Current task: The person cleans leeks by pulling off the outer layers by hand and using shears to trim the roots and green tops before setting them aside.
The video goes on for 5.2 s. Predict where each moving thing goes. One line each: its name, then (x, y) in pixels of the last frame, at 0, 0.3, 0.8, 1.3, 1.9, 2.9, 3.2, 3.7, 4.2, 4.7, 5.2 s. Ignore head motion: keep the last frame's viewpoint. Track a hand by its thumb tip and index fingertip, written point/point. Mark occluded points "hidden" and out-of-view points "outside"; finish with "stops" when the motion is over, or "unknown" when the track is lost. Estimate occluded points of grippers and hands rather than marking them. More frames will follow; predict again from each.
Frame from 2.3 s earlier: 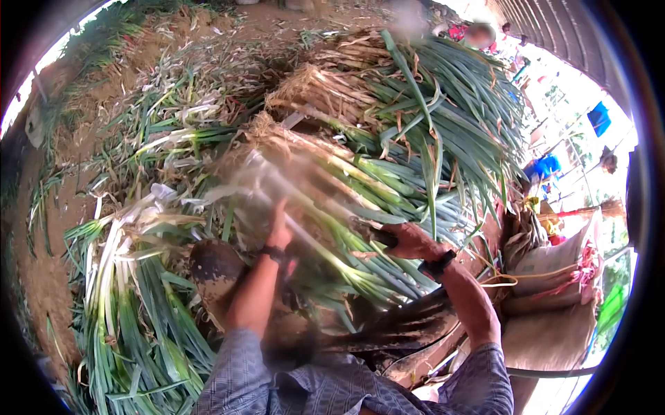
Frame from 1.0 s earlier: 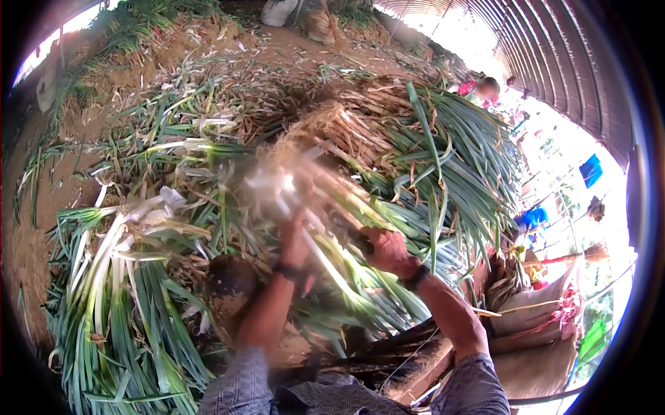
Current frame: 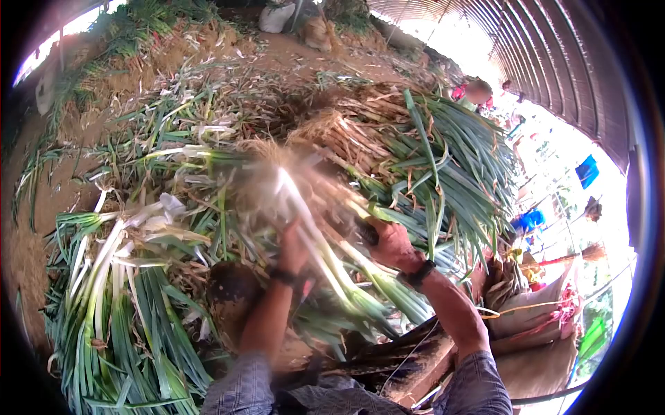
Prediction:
black-handled shears: (359, 227) (362, 234) (370, 243) (405, 300) (381, 272) (373, 269) (378, 275) (403, 274) (372, 256) (370, 250) (412, 281)
small bunch of leeks: (328, 259) (329, 263) (337, 274) (349, 259) (378, 207) (373, 207) (353, 214) (151, 144) (104, 302) (196, 318) (196, 318)
left hand: (296, 214)/(308, 212) (292, 213)/(305, 212) (283, 206)/(302, 211) (295, 180)/(291, 180) (343, 120)/(342, 95) (347, 74)/(346, 72) (328, 71)/(323, 67) (229, 44)/(257, 15) (100, 270)/(83, 236) (350, 260)/(345, 264) (339, 233)/(334, 237)
right hand: (362, 241)/(361, 225) (364, 246)/(362, 229) (377, 258)/(375, 244) (423, 308)/(420, 302) (394, 290)/(391, 273) (381, 284)/(387, 259) (391, 285)/(390, 278) (414, 287)/(408, 274) (387, 272)/(384, 263) (383, 265)/(378, 255) (423, 296)/(418, 284)

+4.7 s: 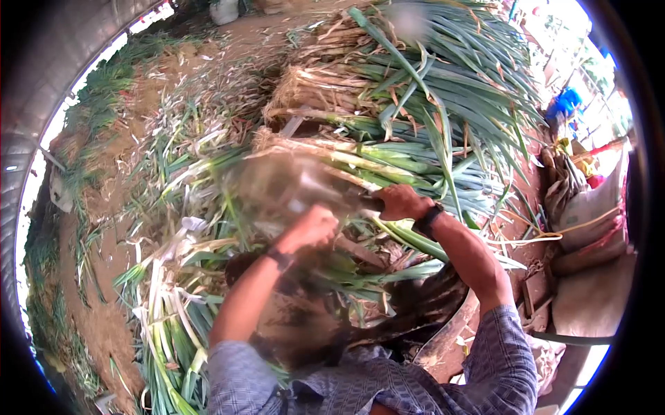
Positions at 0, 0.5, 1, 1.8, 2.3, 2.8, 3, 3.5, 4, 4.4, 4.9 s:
black-handled shears: (364, 202) (428, 222) (420, 234) (375, 204) (340, 188) (400, 211) (412, 225) (403, 210) (383, 206) (434, 209) (457, 227)
thick leafy leek: (369, 216) (377, 219) (359, 217) (357, 217) (350, 211) (356, 216) (360, 218) (358, 214) (348, 215) (345, 223) (352, 230)
left hand: (336, 223)/(335, 228) (334, 191)/(332, 197) (305, 185)/(306, 187) (297, 188)/(308, 191) (305, 190)/(309, 191) (294, 187)/(293, 186) (306, 192)/(300, 187) (320, 185)/(319, 186) (312, 189)/(317, 187) (289, 192)/(272, 189) (366, 218)/(367, 218)
right hand: (383, 215)/(377, 204) (444, 239)/(437, 223) (440, 242)/(430, 228) (395, 210)/(386, 203) (350, 197)/(346, 186) (412, 230)/(402, 211) (428, 241)/(419, 223) (418, 225)/(411, 206) (397, 219)/(392, 202) (450, 226)/(448, 214) (476, 243)/(471, 230)

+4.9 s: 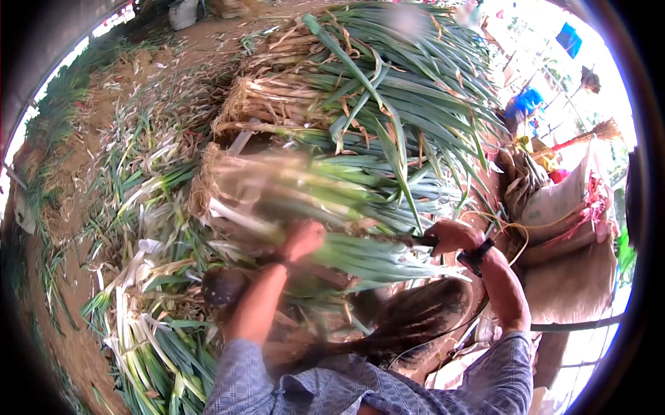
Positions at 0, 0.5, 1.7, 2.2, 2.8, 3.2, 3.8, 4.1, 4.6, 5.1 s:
black-handled shears: (414, 240) (404, 228) (297, 188) (369, 197) (403, 229) (404, 229) (398, 227) (385, 220) (355, 206) (336, 202)
left hand: (319, 236)/(320, 235) (301, 201)/(299, 200) (317, 205)/(311, 201) (300, 190)/(303, 193) (277, 195)/(291, 197) (284, 193)/(294, 197) (286, 190)/(298, 197) (276, 196)/(301, 191) (274, 199)/(298, 190) (289, 195)/(303, 190)
right hand: (435, 254)/(429, 242) (423, 234)/(420, 231) (312, 194)/(308, 186) (387, 208)/(385, 199) (420, 231)/(417, 226) (421, 232)/(413, 228) (417, 230)/(410, 225) (399, 221)/(396, 220) (369, 210)/(362, 202) (346, 206)/(343, 197)

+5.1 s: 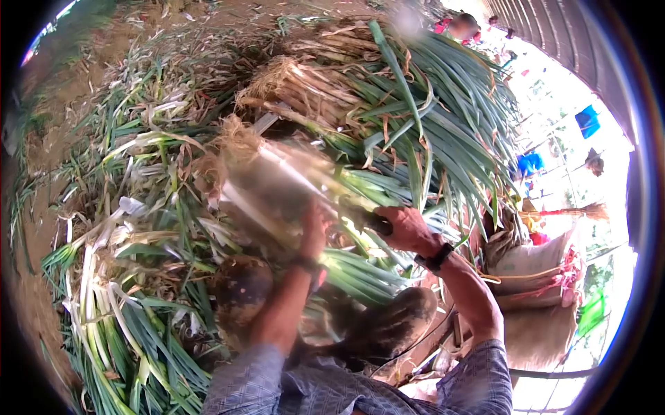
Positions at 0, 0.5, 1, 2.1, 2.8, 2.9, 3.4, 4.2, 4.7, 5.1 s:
black-handled shears: (369, 220) (350, 206) (406, 236) (427, 232) (411, 256) (411, 246) (365, 216) (332, 195) (416, 244) (428, 262)
slender leek: (330, 207) (336, 219) (303, 217) (306, 224) stops
leek with green top: hidden hidden (334, 197) (346, 196) (343, 216) (343, 216) (337, 212) (337, 211) (341, 209) (345, 218)
left hand: (312, 196)/(323, 195) (323, 203)/(322, 202) (273, 201)/(264, 202) (333, 186)/(332, 184) (336, 214)/(338, 216) (334, 214)/(337, 215) (334, 215)/(339, 213) (332, 208)/(334, 210) (333, 198)/(334, 200) (322, 197)/(338, 195)
right hand: (378, 227)/(376, 217) (361, 218)/(357, 209) (421, 250)/(418, 239) (434, 249)/(432, 235) (430, 268)/(424, 260) (425, 258)/(421, 251) (382, 228)/(378, 216) (348, 212)/(345, 197) (426, 265)/(422, 247) (439, 281)/(433, 265)

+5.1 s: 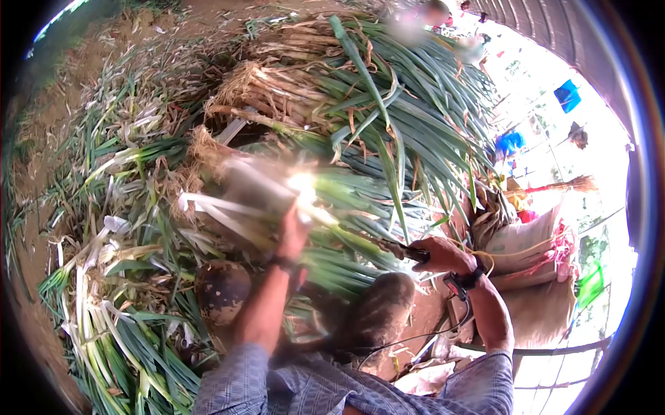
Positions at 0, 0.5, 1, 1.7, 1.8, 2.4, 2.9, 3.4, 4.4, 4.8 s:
black-handled shears: (404, 251) (363, 241) (346, 199) (369, 190) (375, 197) (396, 224) (393, 246) (363, 235) (276, 182) (365, 227)
leek with green top: (317, 215) (300, 229) (303, 227) (303, 227) (303, 227) (303, 227) hidden hidden hidden hidden
leek with green top: (322, 188) (322, 188) (296, 194) (303, 191) (304, 193) (303, 198) (308, 227) (301, 222) (289, 216) (285, 221)
left hand: (291, 196)/(308, 193) (289, 226)/(299, 208) (278, 206)/(278, 204) (294, 187)/(293, 186) (293, 175)/(292, 176) (295, 186)/(303, 188) (294, 213)/(305, 215) (279, 204)/(293, 206) (269, 206)/(297, 204) (269, 200)/(269, 201)
right hand: (418, 269)/(411, 254) (379, 257)/(368, 239) (362, 218)/(359, 198) (386, 204)/(385, 193) (393, 212)/(389, 202) (411, 248)/(400, 229) (415, 253)/(408, 248) (379, 243)/(374, 234) (288, 195)/(287, 181) (379, 251)/(374, 230)

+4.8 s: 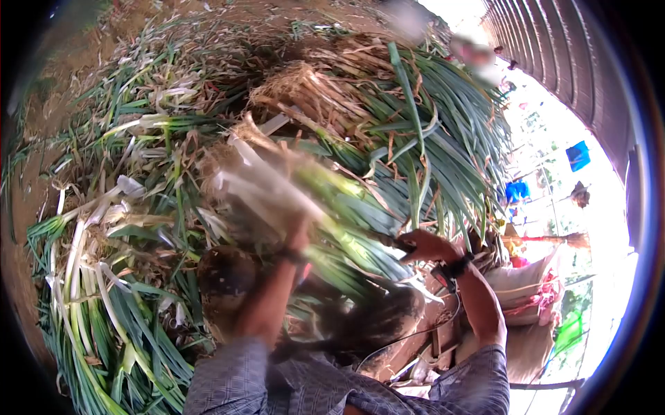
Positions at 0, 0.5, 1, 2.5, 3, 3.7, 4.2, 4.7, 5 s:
black-handled shears: (391, 241) (393, 262) (389, 248) (355, 193) (313, 157) (374, 201) (374, 208) (395, 213) (394, 202)
leek with green top: (324, 221) (334, 240) (342, 246) (324, 240) stops
curved slender leek: hidden hidden (344, 204) (322, 189) (315, 181) (318, 184) (314, 187) (333, 172) (337, 169)
left hand: (312, 199)/(308, 200) (302, 225)/(286, 208) (332, 226)/(335, 223) (333, 217)/(334, 216) (333, 219)/(332, 217) (332, 219)/(330, 219) (308, 178)/(307, 180) (327, 168)/(328, 169) (330, 164)/(340, 168)
right hand: (400, 264)/(397, 245) (405, 280)/(400, 264) (403, 261)/(399, 249) (368, 206)/(365, 198) (321, 163)/(320, 162) (389, 215)/(385, 206) (385, 224)/(382, 212) (403, 229)/(400, 214) (400, 217)/(399, 207)

